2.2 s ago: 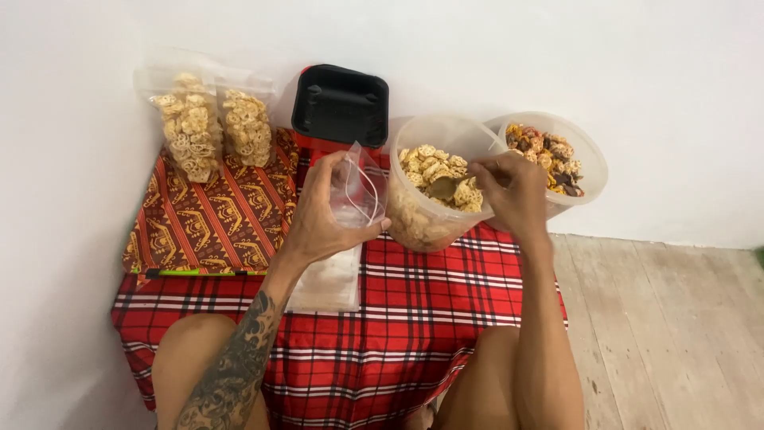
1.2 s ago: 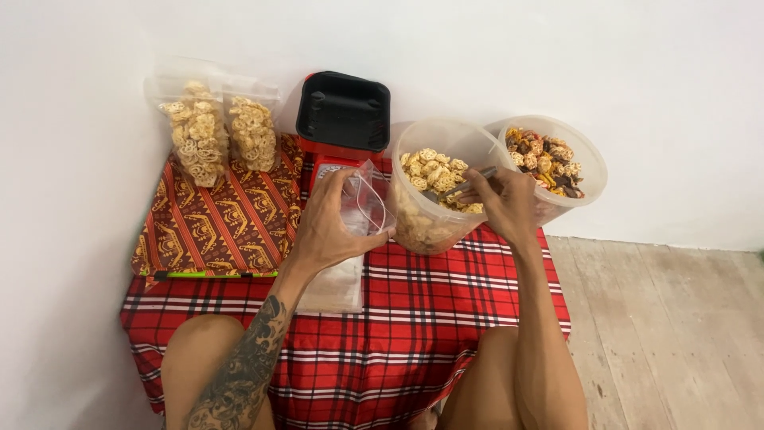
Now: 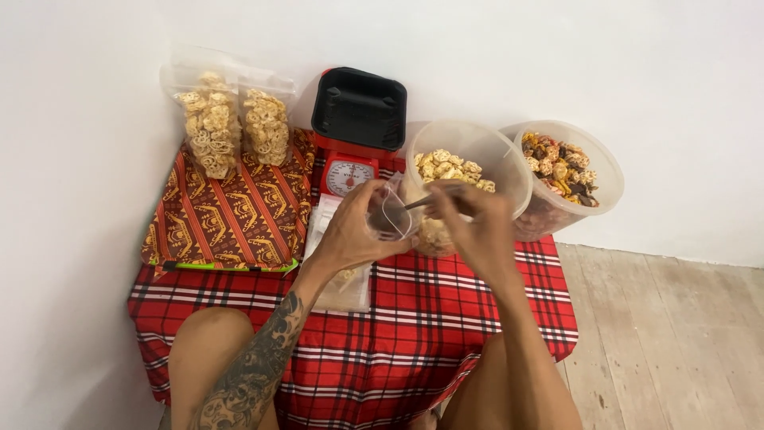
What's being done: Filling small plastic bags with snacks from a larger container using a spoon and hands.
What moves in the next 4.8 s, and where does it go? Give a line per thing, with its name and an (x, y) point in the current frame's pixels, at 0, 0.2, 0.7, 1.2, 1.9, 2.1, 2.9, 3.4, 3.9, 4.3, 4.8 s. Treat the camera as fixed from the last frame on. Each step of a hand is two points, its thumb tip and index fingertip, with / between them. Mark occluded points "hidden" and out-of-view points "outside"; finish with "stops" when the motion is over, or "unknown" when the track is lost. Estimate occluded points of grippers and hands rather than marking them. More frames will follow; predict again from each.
metal spoon: (420, 203) (440, 180) (465, 188) (473, 186) (477, 187) (480, 185) (419, 197) (480, 181) (474, 185) (493, 179) (486, 176)
left hand: (415, 247)/(395, 189) (411, 235)/(387, 182) (407, 232)/(378, 173) (407, 235)/(380, 175) (408, 236)/(381, 177) (407, 237)/(382, 177) (414, 240)/(392, 185) (409, 235)/(379, 172) (408, 237)/(381, 172) (408, 238)/(382, 173) (411, 243)/(386, 181)
right hand: (427, 193)/(426, 196) (467, 167)/(462, 185) (464, 179)/(461, 184) (497, 170)/(489, 179) (510, 172)/(500, 175) (515, 173)/(505, 175) (436, 183)/(429, 183) (494, 162)/(498, 182) (499, 167)/(487, 173) (522, 169)/(512, 171) (518, 160)/(509, 161)

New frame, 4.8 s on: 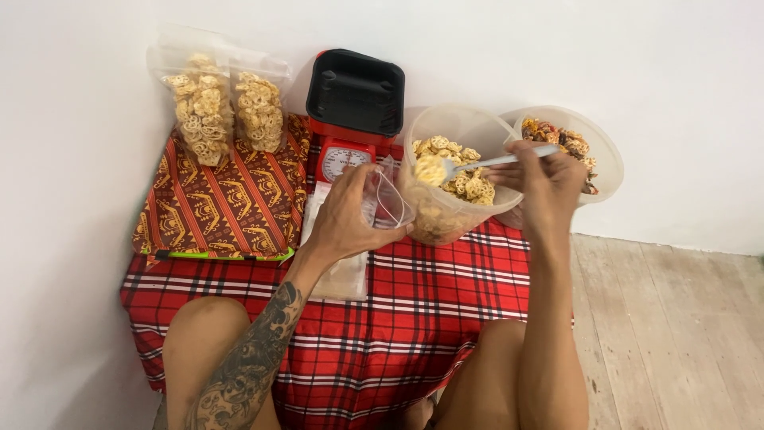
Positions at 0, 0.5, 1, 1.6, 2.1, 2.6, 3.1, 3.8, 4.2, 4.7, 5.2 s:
metal spoon: (486, 162) (425, 177) (482, 182) (473, 181) (478, 175) (498, 168) (425, 182) (470, 180) (470, 180) (507, 165) (426, 176)
left hand: (409, 232)/(383, 168) (413, 228)/(384, 165) (407, 221)/(373, 155) (408, 224)/(375, 157) (409, 224)/(375, 159) (413, 232)/(385, 170) (413, 233)/(385, 167) (407, 225)/(375, 159) (410, 230)/(378, 160) (409, 231)/(381, 164) (415, 231)/(385, 163)
right hand: (519, 145)/(510, 147) (446, 162)/(439, 161) (490, 160)/(489, 171) (483, 166)/(476, 181) (502, 159)/(488, 164) (535, 156)/(520, 158) (442, 165)/(433, 167) (481, 164)/(473, 178) (471, 167)/(465, 186) (541, 155)/(526, 157) (440, 165)/(433, 175)

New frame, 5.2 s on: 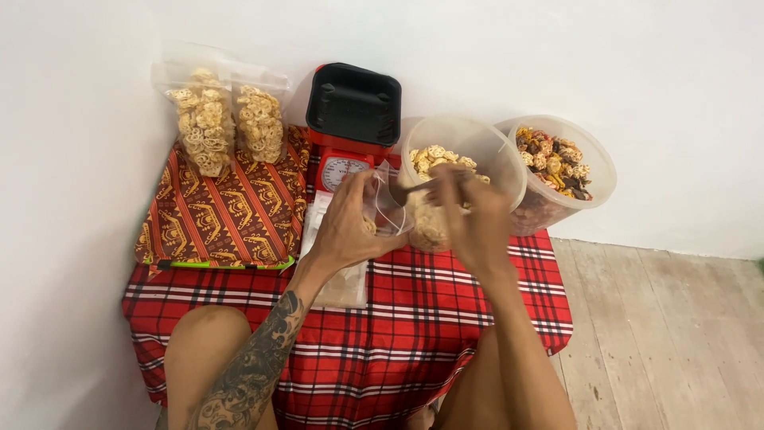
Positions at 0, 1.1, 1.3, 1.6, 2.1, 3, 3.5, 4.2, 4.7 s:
small clear zip bag: (384, 207) (368, 191) (391, 195) (395, 199) (402, 198) (384, 180) (400, 181) (399, 191) (410, 186)
metal spoon: (423, 185) (479, 195) stops
left hand: (413, 239)/(383, 172) (420, 215)/(353, 164) (397, 213)/(361, 154) (400, 212)/(395, 195) (397, 205)/(392, 200) (378, 186)/(369, 194) (408, 220)/(397, 190) (393, 219)/(387, 205) (398, 235)/(393, 203)
right hand: (436, 174)/(429, 184) (385, 241)/(392, 220) (410, 204)/(405, 198) (400, 226)/(403, 198) (394, 228)/(401, 207) (395, 210)/(431, 179) (371, 237)/(401, 170) (403, 218)/(403, 207) (397, 231)/(405, 196)

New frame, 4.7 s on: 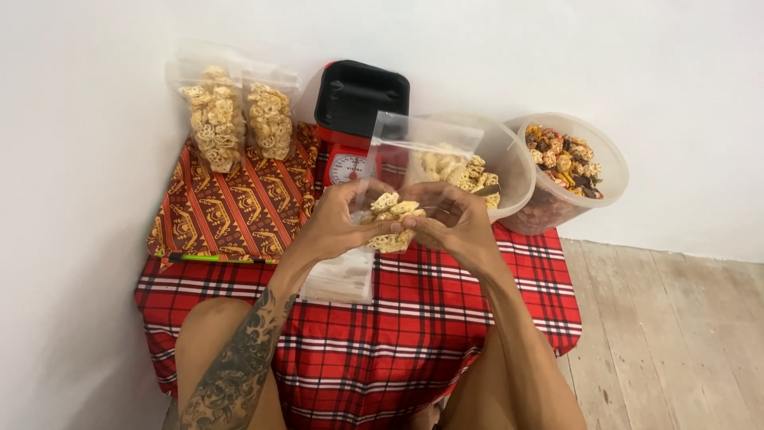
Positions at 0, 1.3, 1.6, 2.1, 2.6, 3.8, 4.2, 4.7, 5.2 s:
small clear zip bag: (412, 182) (409, 185) (411, 187) (413, 188) (401, 185) (400, 198) (402, 197) (406, 195) (406, 191)
left hand: (400, 231)/(395, 199) (390, 203)/(386, 202) (390, 207)/(388, 207) (390, 204)/(384, 203) (395, 211)/(388, 214) (393, 206)/(377, 203) (392, 206)/(387, 210) (393, 206)/(387, 210) (389, 200)/(388, 200)
right hand: (399, 227)/(408, 192) (399, 224)/(405, 200) (408, 213)/(411, 201) (404, 217)/(408, 199) (401, 210)/(407, 193) (394, 222)/(397, 210) (398, 230)/(404, 211) (399, 234)/(405, 219) (402, 218)/(415, 204)

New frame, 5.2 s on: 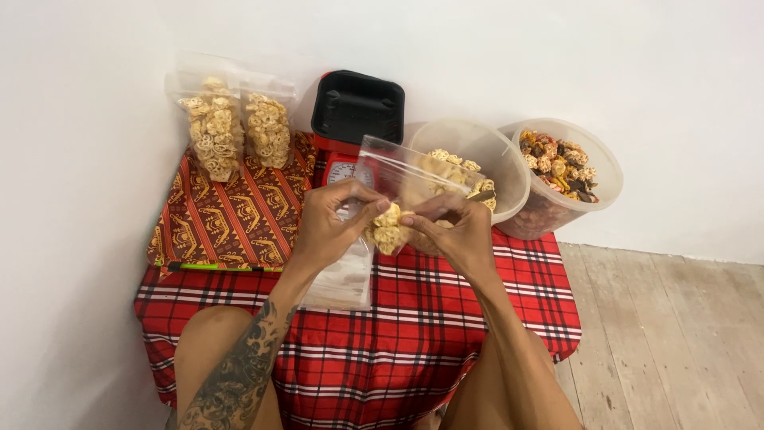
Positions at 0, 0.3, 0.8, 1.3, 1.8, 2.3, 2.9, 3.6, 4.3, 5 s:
small clear zip bag: (403, 195) (406, 190) (368, 193) (361, 193) (389, 210) (396, 217) (377, 205) (372, 203) (375, 205) (379, 208)
metal spoon: (481, 196) (481, 196) (481, 196) (481, 196) (481, 196) (481, 196) (469, 191) (461, 187) (478, 190) (461, 186)
left hand: (386, 204)/(385, 204) (385, 202)/(383, 198) (411, 225)/(332, 143) (405, 219)/(343, 143) (406, 248)/(389, 164) (403, 258)/(398, 171) (406, 239)/(380, 157) (394, 241)/(371, 156) (395, 243)/(376, 159) (395, 245)/(380, 166)
right hand: (400, 221)/(412, 208) (404, 216)/(413, 208) (397, 224)/(400, 221) (383, 266)/(387, 239) (419, 201)/(429, 184) (405, 208)/(387, 210) (466, 175)/(446, 175) (474, 172)/(468, 181) (516, 170)/(503, 177) (515, 162)/(498, 169)

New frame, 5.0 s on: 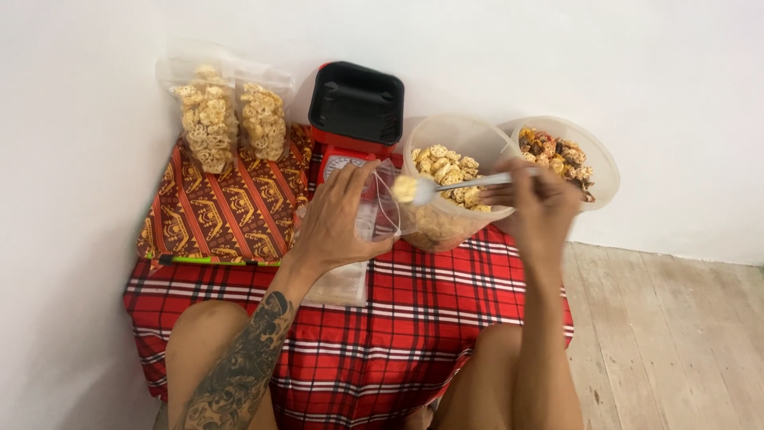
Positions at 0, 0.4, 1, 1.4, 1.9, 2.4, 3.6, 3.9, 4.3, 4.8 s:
metal spoon: (463, 184) (430, 188) (486, 159) (485, 177) (481, 187) (476, 183) (493, 178) (422, 197) (433, 188) (475, 191)
right hand: (518, 161)/(500, 168) (469, 174)/(456, 170) (490, 155)/(488, 155) (509, 165)/(502, 168) (515, 171)/(501, 180) (516, 166)/(502, 174) (545, 165)/(528, 170) (458, 182)/(446, 187) (472, 179)/(459, 177) (503, 173)/(493, 181)

